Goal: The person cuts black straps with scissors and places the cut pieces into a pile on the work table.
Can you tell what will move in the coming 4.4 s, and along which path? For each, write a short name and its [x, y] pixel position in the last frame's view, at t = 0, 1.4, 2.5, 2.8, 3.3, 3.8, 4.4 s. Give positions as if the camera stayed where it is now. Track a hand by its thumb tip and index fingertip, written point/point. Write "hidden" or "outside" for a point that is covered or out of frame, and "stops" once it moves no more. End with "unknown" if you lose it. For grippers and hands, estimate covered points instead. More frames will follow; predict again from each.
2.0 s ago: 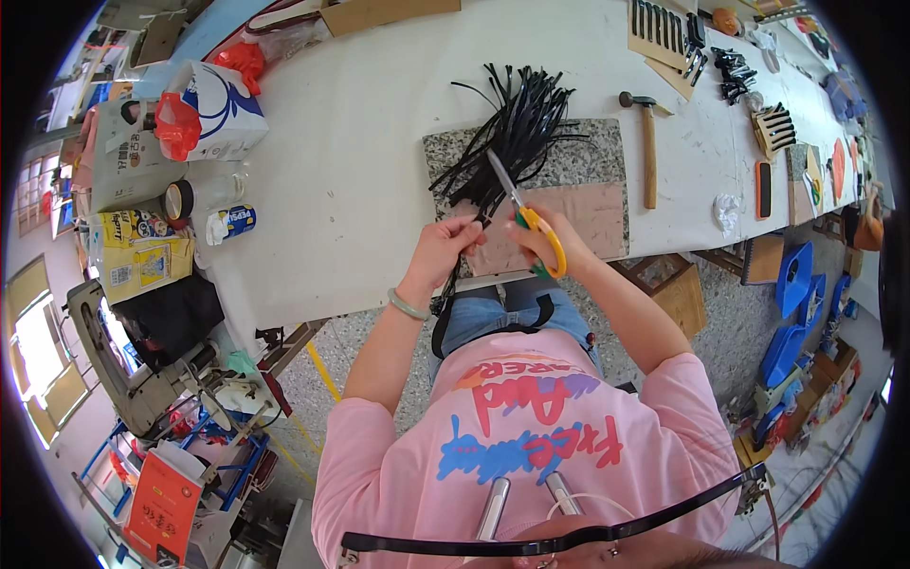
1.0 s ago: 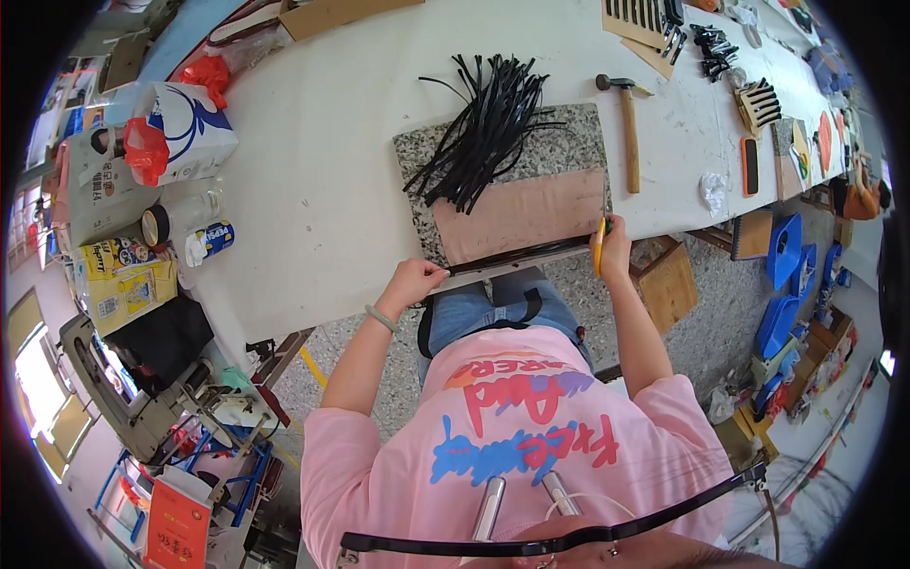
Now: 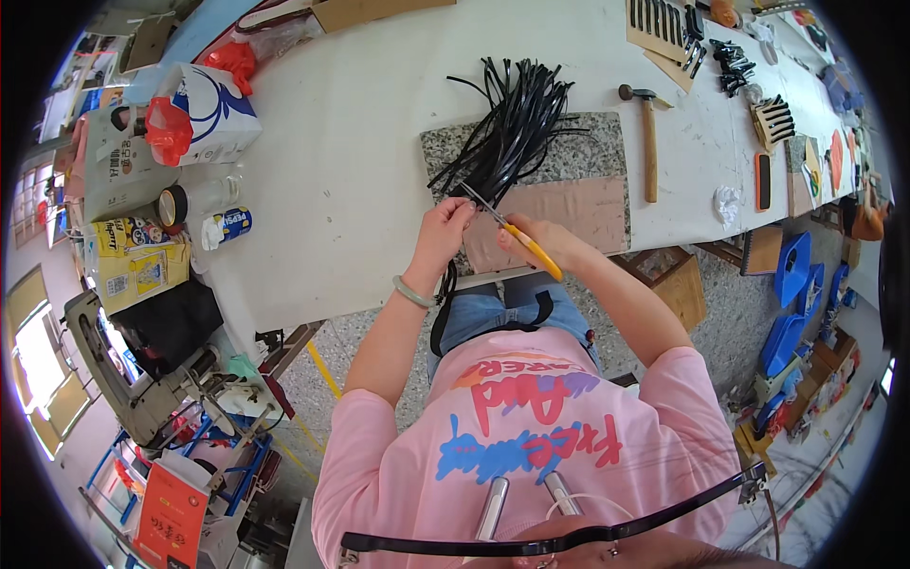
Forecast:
yellow and green handled scissors: [510, 229] [623, 237] [517, 228] [519, 227] [535, 221] [634, 234] [627, 235]
bunch of long black straps: [452, 263] [510, 262] [456, 270] [458, 267] [504, 263] [517, 275] [508, 257]
left hand: [471, 207]/[477, 211] [471, 269]/[465, 273] [481, 205]/[485, 215] [481, 205]/[486, 215] [510, 254]/[503, 222] [479, 286]/[480, 291] [468, 269]/[462, 273]
right hand: [496, 238]/[510, 229] [617, 244]/[630, 230] [503, 238]/[515, 226] [506, 231]/[514, 237] [524, 253]/[519, 220] [619, 247]/[625, 227] [619, 238]/[632, 222]

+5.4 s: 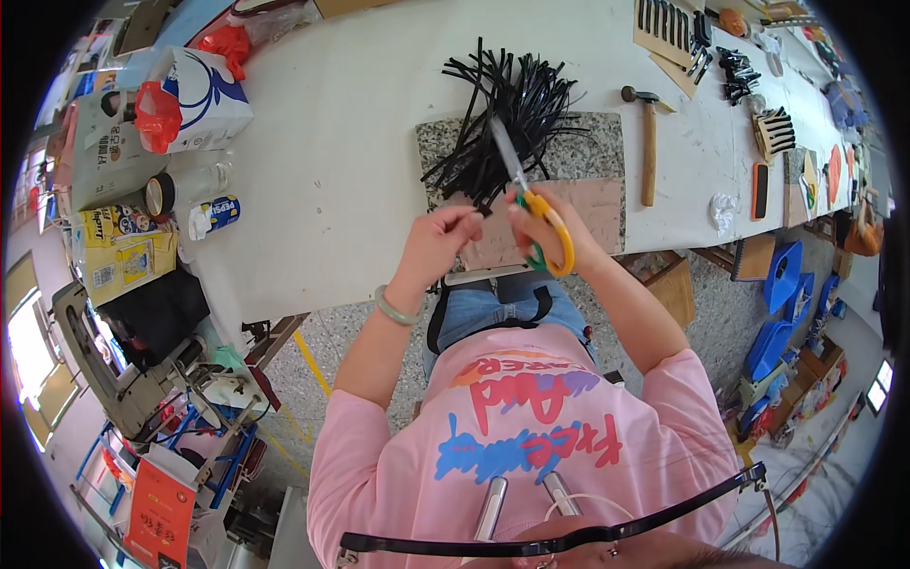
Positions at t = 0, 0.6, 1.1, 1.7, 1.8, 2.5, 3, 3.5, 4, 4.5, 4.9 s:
yellow and green handled scissors: [529, 201] [588, 247] [619, 238] [688, 184] [626, 204] [547, 235] [593, 202] hidden hidden hidden hidden
bunch of long black straps: [446, 277] [530, 279] [505, 261] [452, 259] [450, 257] [439, 280] [318, 459] [322, 568] [302, 561] stops
left hand: [477, 221]/[480, 225] [512, 292]/[516, 292] [466, 271]/[459, 277] [467, 204]/[472, 212] [468, 191]/[475, 199] [429, 230]/[439, 234] [251, 521]/[254, 516] outside outside outside outside
right hand: [509, 220]/[507, 209] [569, 270]/[571, 242] [610, 244]/[626, 227] [664, 171]/[694, 160] [598, 203]/[613, 177] [529, 241]/[540, 234] [607, 204]/[593, 176] [413, 335]/[390, 318] [282, 544]/[269, 542] [233, 433]/[225, 427] [262, 396]/[272, 395]

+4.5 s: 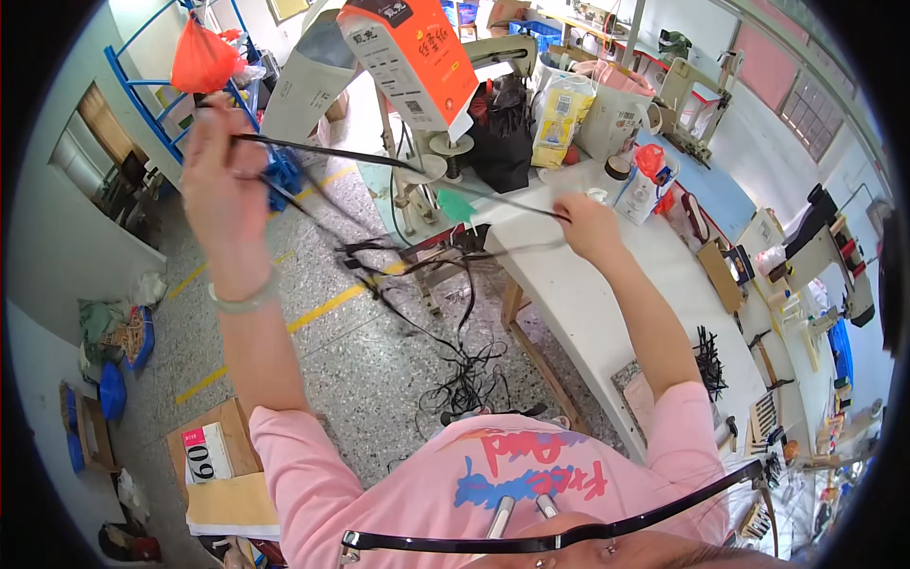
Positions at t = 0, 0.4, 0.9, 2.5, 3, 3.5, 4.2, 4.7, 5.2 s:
yellow and green handled scissors: hidden hidden hidden hidden hidden [692, 428] [691, 438] [698, 379] [694, 361]
bunch of long black straps: [391, 256] [365, 252] [356, 260] [330, 475] [213, 236] [391, 360] [591, 369] [597, 360] [661, 353]
pile of short black strap pieces: [707, 363] [707, 363] [707, 363] [707, 363] [707, 363] [707, 363] [707, 363] [691, 364] [697, 337]
left hand: [208, 122]/[224, 103] [207, 72]/[228, 54] [212, 123]/[228, 113] unknown
right hand: [557, 216]/[559, 209] [601, 253]/[593, 260] [688, 298]/[690, 300] [537, 370]/[541, 366] [253, 271]/[262, 277] [632, 432]/[635, 427] [671, 464]/[689, 442] [686, 373]/[689, 391] [671, 363]/[679, 360]

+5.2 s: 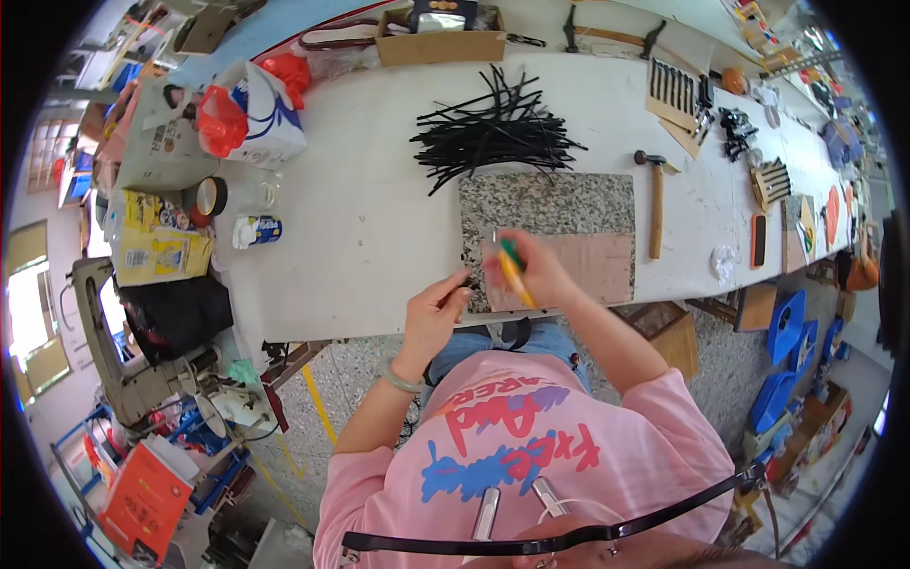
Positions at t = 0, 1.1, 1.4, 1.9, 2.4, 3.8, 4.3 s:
yellow and green handled scissors: [509, 265] [642, 295] [631, 291] [670, 237] [507, 239] [629, 286] [662, 229]
bunch of long black straps: [468, 282] [526, 309] [515, 306] [517, 258] [432, 284] [518, 305] [479, 240]
left hand: [466, 296]/[467, 275] [476, 318]/[474, 321] [480, 312]/[476, 306] [473, 272]/[474, 277] [453, 208]/[455, 219] [474, 311]/[469, 316] [474, 247]/[474, 255]
right hand: [492, 264]/[501, 232] [621, 298]/[637, 289] [618, 297]/[635, 286] [644, 238]/[663, 228] [494, 237]/[496, 248] [619, 295]/[632, 282] [640, 226]/[646, 218]

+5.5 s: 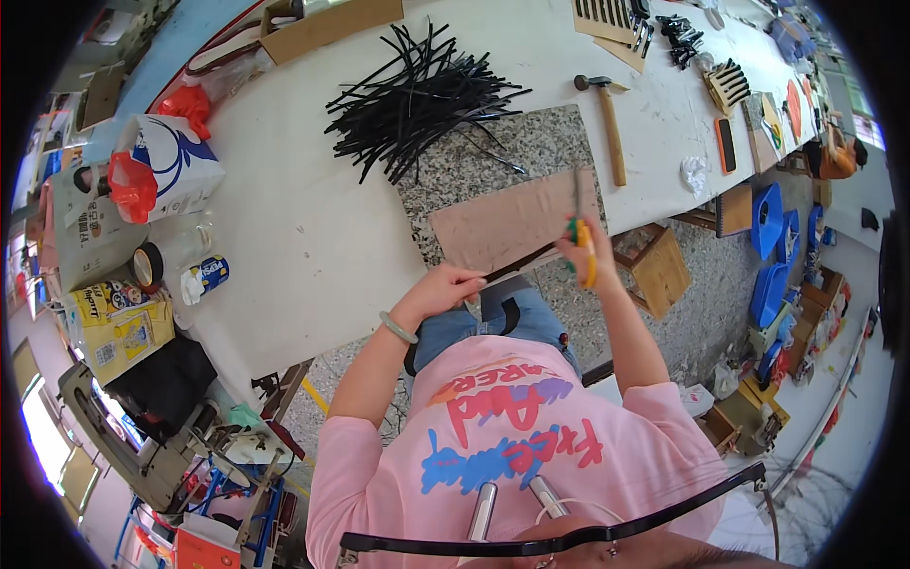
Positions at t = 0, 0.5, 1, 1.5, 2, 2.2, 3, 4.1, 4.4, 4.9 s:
yellow and green handled scissors: [580, 232] [599, 224] [624, 154] [444, 193] [493, 209] [534, 235] [597, 223] [458, 178] [490, 198] [610, 223]
bunch of long black straps: [509, 267] [486, 264] [420, 228] [396, 272] [428, 294] [497, 267] [490, 262] [397, 273] [419, 297] [495, 268]
left hand: [481, 284]/[482, 290] [448, 281]/[443, 288] [422, 214]/[426, 225] [396, 176]/[403, 182] [469, 240]/[473, 244] [489, 276]/[492, 282] [452, 276]/[448, 284] [411, 179]/[418, 186] [467, 236]/[459, 200] [457, 289]/[456, 297]
right hand: [558, 243]/[566, 220] [590, 231]/[604, 214] [597, 155]/[598, 152] [423, 194]/[441, 208] [479, 232]/[478, 203] [524, 252]/[521, 225] [591, 229]/[603, 211] [436, 188]/[453, 192] [479, 227]/[469, 200] [597, 230]/[604, 213]

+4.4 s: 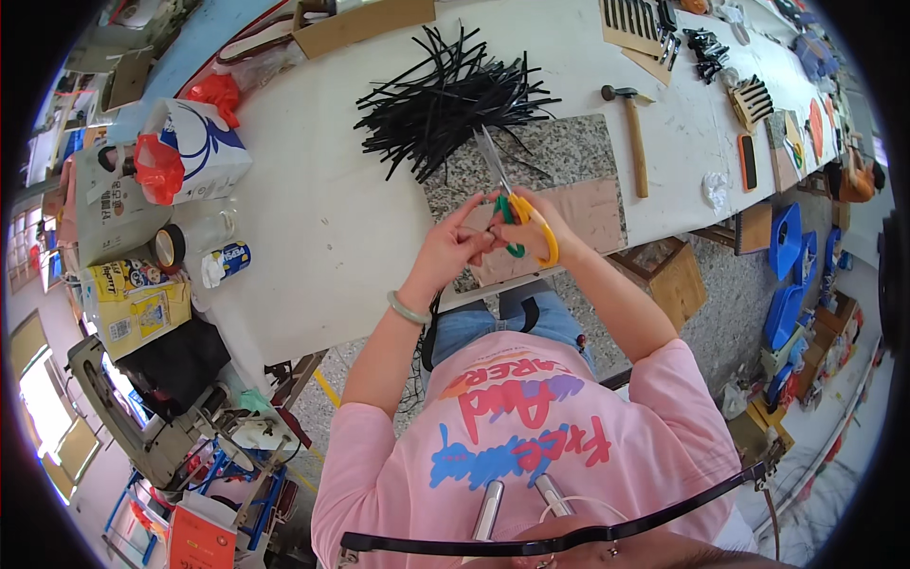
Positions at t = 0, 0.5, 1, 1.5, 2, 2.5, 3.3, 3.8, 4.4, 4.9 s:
yellow and green handled scissors: [513, 202] [629, 234] [631, 217] [477, 197] [480, 183] [529, 238] [584, 248] [618, 235] [552, 205] [466, 191]
bunch of long black straps: [438, 296] [514, 272] [500, 246] [426, 266] [426, 269] [507, 267] [535, 279] [508, 268] [423, 272] [422, 271]
left hand: [488, 239]/[482, 203] [475, 290]/[474, 298] [466, 265]/[462, 269] [430, 168]/[436, 178] [435, 184]/[441, 190] [509, 273]/[500, 238] [517, 298]/[517, 289] [471, 284]/[465, 285] [427, 175]/[430, 187] [424, 176]/[430, 184]
right hand: [501, 230]/[493, 203] [616, 240]/[624, 224] [621, 216]/[635, 201] [462, 200]/[475, 206] [459, 192]/[471, 194] [521, 267]/[513, 235] [571, 264]/[573, 238] [614, 240]/[625, 220] [532, 190]/[537, 186] [444, 192]/[464, 211]

